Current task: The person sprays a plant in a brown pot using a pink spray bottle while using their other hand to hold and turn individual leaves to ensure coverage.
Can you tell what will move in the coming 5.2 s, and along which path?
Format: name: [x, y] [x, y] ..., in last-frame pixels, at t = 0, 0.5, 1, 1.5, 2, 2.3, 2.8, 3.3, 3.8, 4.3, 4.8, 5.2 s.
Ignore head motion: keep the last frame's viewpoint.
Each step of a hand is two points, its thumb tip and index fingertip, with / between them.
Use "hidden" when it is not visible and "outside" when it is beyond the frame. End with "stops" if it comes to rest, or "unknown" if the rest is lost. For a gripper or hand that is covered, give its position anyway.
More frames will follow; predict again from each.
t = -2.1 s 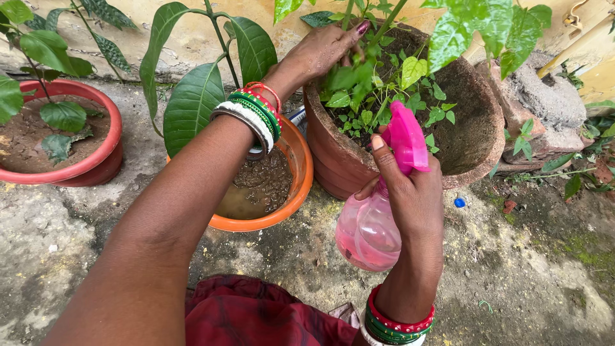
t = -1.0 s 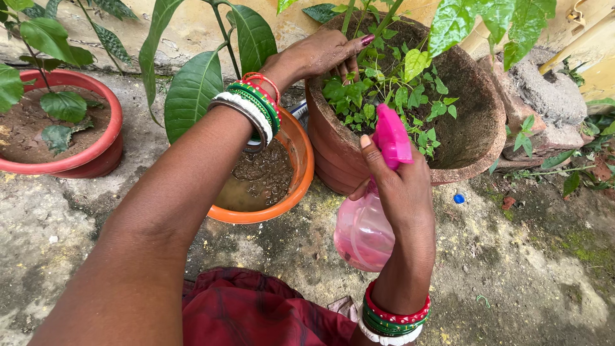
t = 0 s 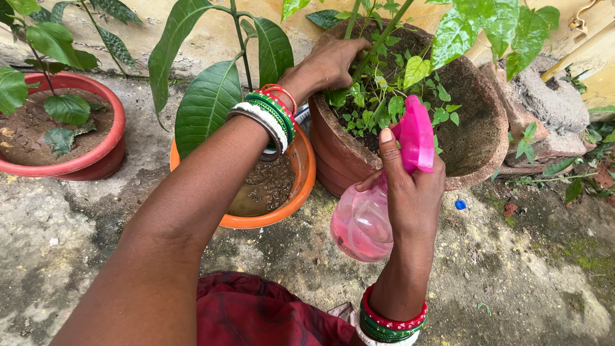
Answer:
pink spray bottle: [381, 188] [378, 186] [373, 194] [373, 195] [374, 190] [376, 185] [372, 176] [358, 156] [359, 147] [360, 154] [359, 160] [361, 167]
left hand: [345, 82]/[365, 45] [343, 88]/[365, 47] [341, 91]/[364, 51] [339, 93]/[364, 52] [343, 97]/[364, 52] [354, 79]/[369, 42] outside [338, 7]/[352, 11] [337, 12]/[353, 13] [336, 14]/[341, 3] [339, 17]/[349, 0] [354, 39]/outside
right hand: [385, 133]/[383, 140] [381, 132]/[385, 136] [374, 136]/[381, 144] [372, 137]/[382, 146] [373, 129]/[390, 132] [382, 131]/[390, 127] [374, 123]/[379, 121] [359, 97]/[363, 95] [369, 81]/[376, 85] [366, 94]/[375, 88] [363, 100]/[369, 107] [362, 108]/[369, 107]

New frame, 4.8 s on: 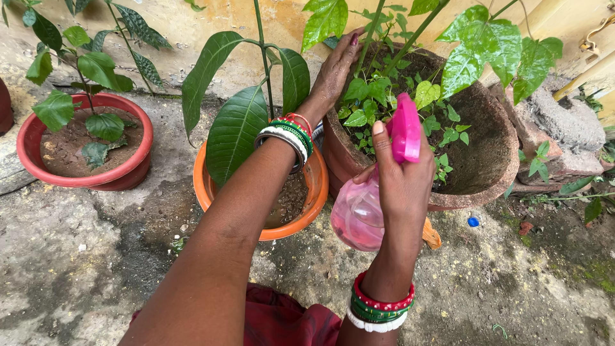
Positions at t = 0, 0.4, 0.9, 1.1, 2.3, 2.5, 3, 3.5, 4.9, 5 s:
pink spray bottle: [375, 180] [378, 187] [389, 144] [399, 124] [403, 151] [404, 155] [400, 167] [404, 188] [414, 216] [415, 216]
left hand: [354, 43]/[362, 27] [367, 63]/[372, 17] [376, 45]/[385, 8] [380, 42]/[386, 1] [374, 38]/outside [377, 40]/[384, 2] [365, 59]/[375, 22] [365, 69]/[370, 52] [378, 110]/[377, 96] [380, 109]/[386, 94]
right hand: [379, 124]/[384, 130] [378, 132]/[385, 130] [390, 80]/[390, 92] [402, 54]/[402, 63] [406, 85]/[408, 96] [409, 89]/[412, 102] [404, 104]/[413, 104] [414, 129]/[421, 125] [418, 157]/[419, 162] [423, 161]/[425, 155]

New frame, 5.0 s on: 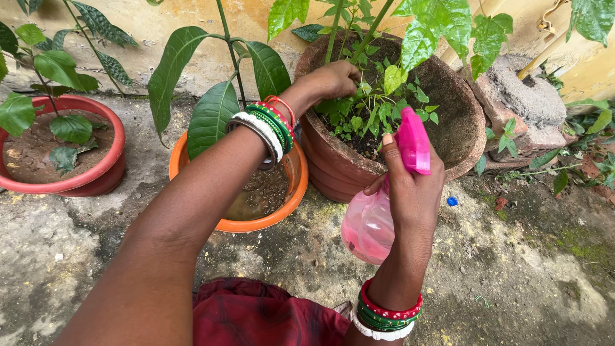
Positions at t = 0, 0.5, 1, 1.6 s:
left hand: [354, 95]/[359, 81] [354, 93]/[370, 78] [354, 96]/[371, 82] [339, 61]/[335, 58]

